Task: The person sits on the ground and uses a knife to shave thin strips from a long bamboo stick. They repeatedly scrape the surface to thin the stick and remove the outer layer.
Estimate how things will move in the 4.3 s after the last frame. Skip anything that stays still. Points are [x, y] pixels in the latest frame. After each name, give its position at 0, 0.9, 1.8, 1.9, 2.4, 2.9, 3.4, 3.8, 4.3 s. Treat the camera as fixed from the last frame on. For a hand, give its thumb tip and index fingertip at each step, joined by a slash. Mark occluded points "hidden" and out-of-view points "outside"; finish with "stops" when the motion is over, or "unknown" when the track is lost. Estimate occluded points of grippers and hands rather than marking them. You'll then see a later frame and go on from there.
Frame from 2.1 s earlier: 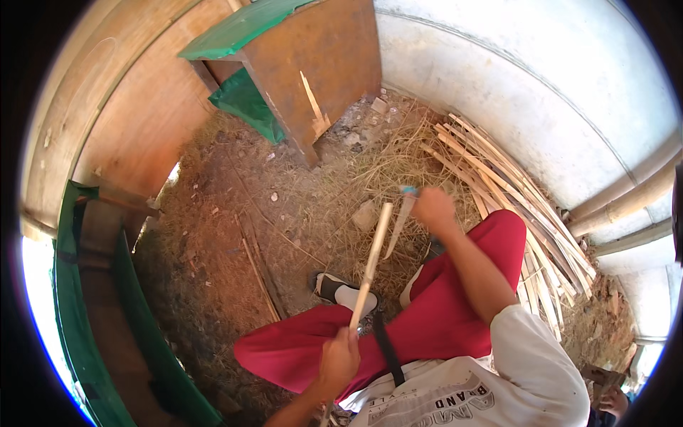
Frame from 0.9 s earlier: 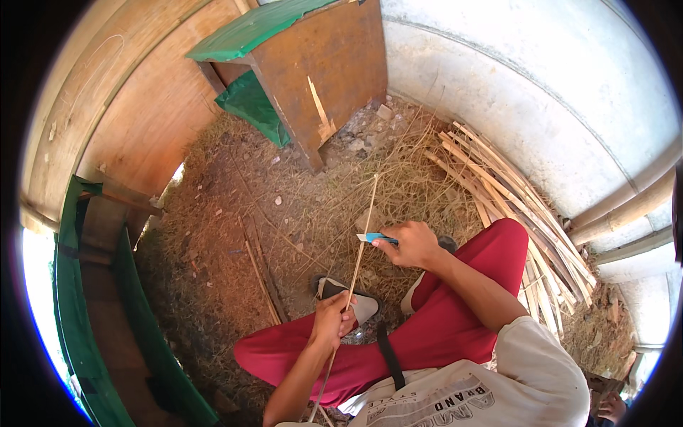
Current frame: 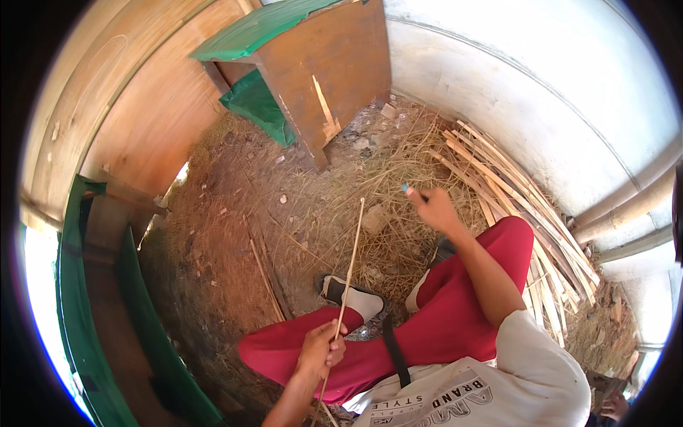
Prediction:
long bamboo stick: [340, 318] [358, 299] [345, 309] [346, 305] [357, 298] [355, 313] [327, 270] [321, 266] [281, 276]
blue utility knife: [411, 191] [389, 232] [402, 203] [397, 207] [386, 236] [423, 189] [438, 173] [448, 180] [393, 224]
left hand: [335, 321]/[343, 332] [355, 288]/[364, 300] [341, 307]/[349, 318] [342, 301]/[350, 311] [356, 283]/[365, 293] [347, 319]/[358, 331] [333, 263]/[330, 264] [334, 256]/[331, 255] [318, 248]/[317, 250]
right hand: [408, 191]/[420, 206] [385, 238]/[391, 234] [399, 203]/[407, 213] [393, 208]/[399, 216] [384, 240]/[389, 235] [421, 191]/[431, 200] [430, 171]/[422, 185] [425, 182]/[432, 192] [387, 235]/[395, 222]

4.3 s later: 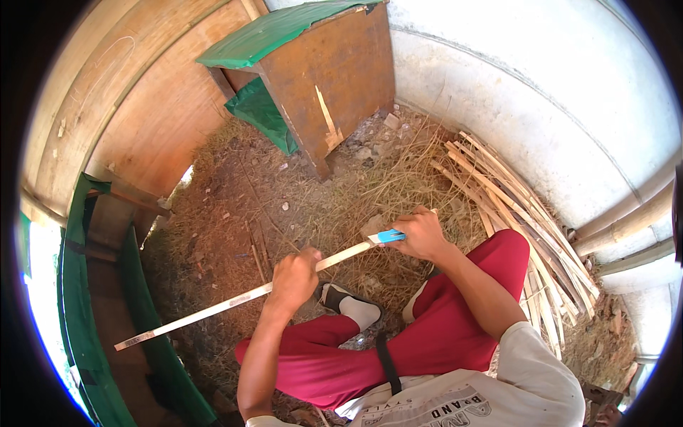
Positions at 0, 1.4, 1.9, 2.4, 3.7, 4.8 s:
long bamboo stick: [280, 284] [415, 139] [393, 188] [387, 204] [370, 219] [341, 235]
blue utility knife: [391, 236] [392, 258] [407, 235] [398, 242] [433, 315] [434, 358]
left hand: [316, 258]/[315, 260] [388, 276]/[377, 273] [372, 316]/[358, 318] [380, 309]/[383, 316] [362, 316]/[364, 308] [290, 338]/[299, 332]
right hand: [385, 247]/[393, 234] [373, 261]/[387, 261] [384, 242]/[383, 239] [386, 245]/[389, 242] [437, 324]/[433, 306] [469, 319]/[469, 323]

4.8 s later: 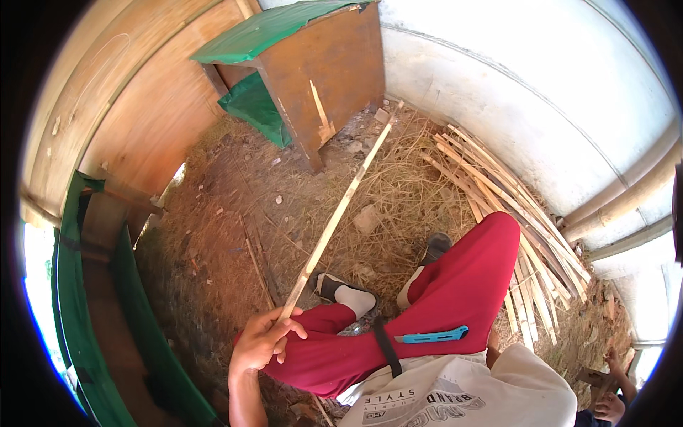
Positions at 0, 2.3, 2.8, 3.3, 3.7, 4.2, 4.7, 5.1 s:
long bamboo stick: [336, 217] hidden hidden [172, 109] [221, 72] [273, 46] [297, 48] [310, 50]
machete: hidden [586, 222] [584, 179] [573, 145] [452, 72] [338, 29] [326, 32] [337, 31]
right hand: [462, 305]/[463, 310] [578, 259]/[565, 267] [578, 233]/[564, 240] [571, 212]/[556, 220] [512, 162]/[495, 165] [380, 56]/[385, 92] [353, 65]/[375, 108] [364, 67]/[393, 109]

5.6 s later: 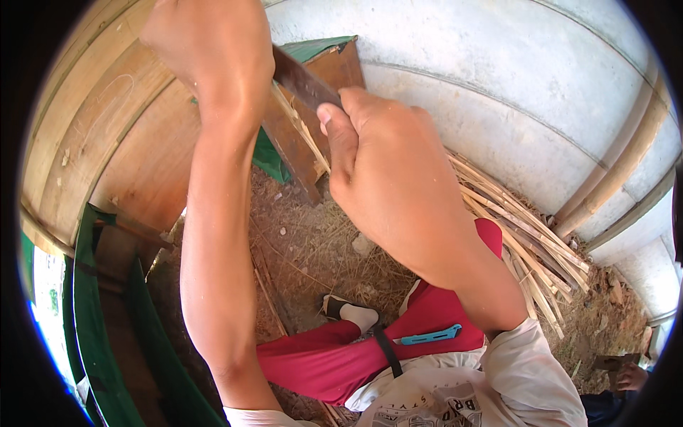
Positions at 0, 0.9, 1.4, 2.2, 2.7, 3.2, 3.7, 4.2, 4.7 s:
long bamboo stick: [296, 120] [296, 102] [304, 116] [322, 131] [329, 148] [338, 155] [340, 156] [355, 160] [356, 159]
machete: [307, 88] [309, 101] [315, 108] [331, 118] [340, 127] [351, 130] [356, 128] [367, 132] [371, 129]
left hand: outside/[201, 1] outside outside outside outside outside outside outside outside
right hand: [332, 120]/[357, 143] [329, 144]/[340, 165] [326, 137]/[343, 159] [334, 135]/[350, 160] [338, 133]/[351, 158] [350, 144]/[363, 167] [365, 152]/[377, 177] [375, 145]/[385, 160] [383, 146]/[394, 166]

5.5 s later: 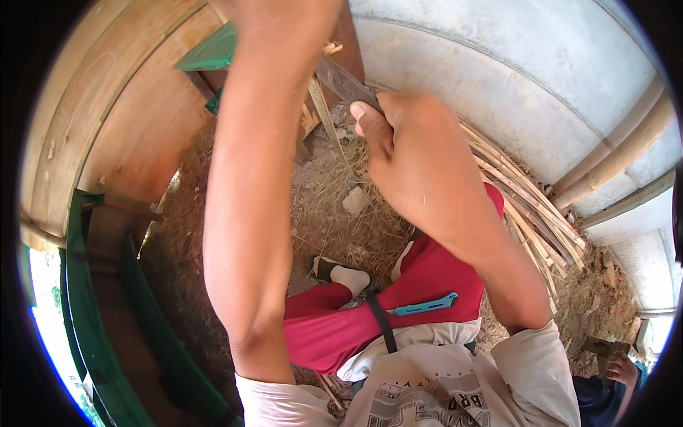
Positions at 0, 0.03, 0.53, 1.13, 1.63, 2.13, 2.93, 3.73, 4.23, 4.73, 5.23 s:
long bamboo stick: [320, 105] [320, 97] [277, 82] [219, 150] [215, 155] [214, 164] [226, 138] [234, 159] stops
machete: [341, 82] [340, 72] [316, 127] [315, 164] [322, 174] [320, 174] [322, 180] [325, 179] [323, 193] [334, 180] [331, 183]
right hand: [367, 114]/[386, 142] [367, 111]/[385, 137] [350, 175]/[359, 183] [343, 199]/[350, 202] [352, 199]/[357, 200] [351, 200]/[357, 201] [352, 213]/[359, 217] [345, 207]/[351, 210] [337, 205]/[344, 210] [349, 208]/[354, 212] [351, 212]/[357, 217]

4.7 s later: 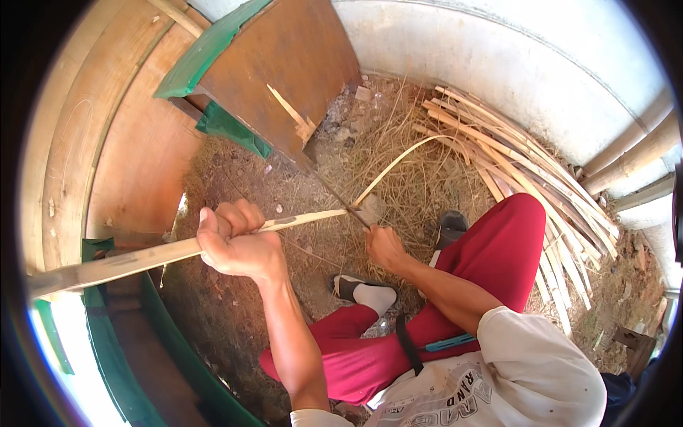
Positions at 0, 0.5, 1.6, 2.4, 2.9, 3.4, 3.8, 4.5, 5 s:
long bamboo stick: [208, 244] [206, 247] [211, 251] [244, 289] [265, 283] [291, 252] [297, 250] [313, 252] [326, 255]
blue utility knife: [452, 343] [452, 343] [452, 343] [452, 343] [452, 343] [452, 343] [452, 343] [444, 343] [493, 246]
machete: [341, 201] [339, 205] [372, 216] [500, 153] hidden hidden hidden hidden hidden
left hand: [198, 214]/[223, 246] [198, 217]/[223, 249] [159, 237]/[182, 263] [145, 340]/[164, 350] [195, 331]/[209, 325] [209, 315]/[222, 304] [210, 308]/[228, 300] [238, 283]/[267, 268] [232, 298]/[259, 287]
right hand: [362, 231]/[370, 233] [365, 235]/[373, 239] [402, 247]/[406, 248] [533, 188]/[534, 204] [524, 291]/[523, 299] [502, 300]/[502, 307] [516, 301]/[522, 302] [456, 345]/[453, 334] [480, 229]/[478, 233]

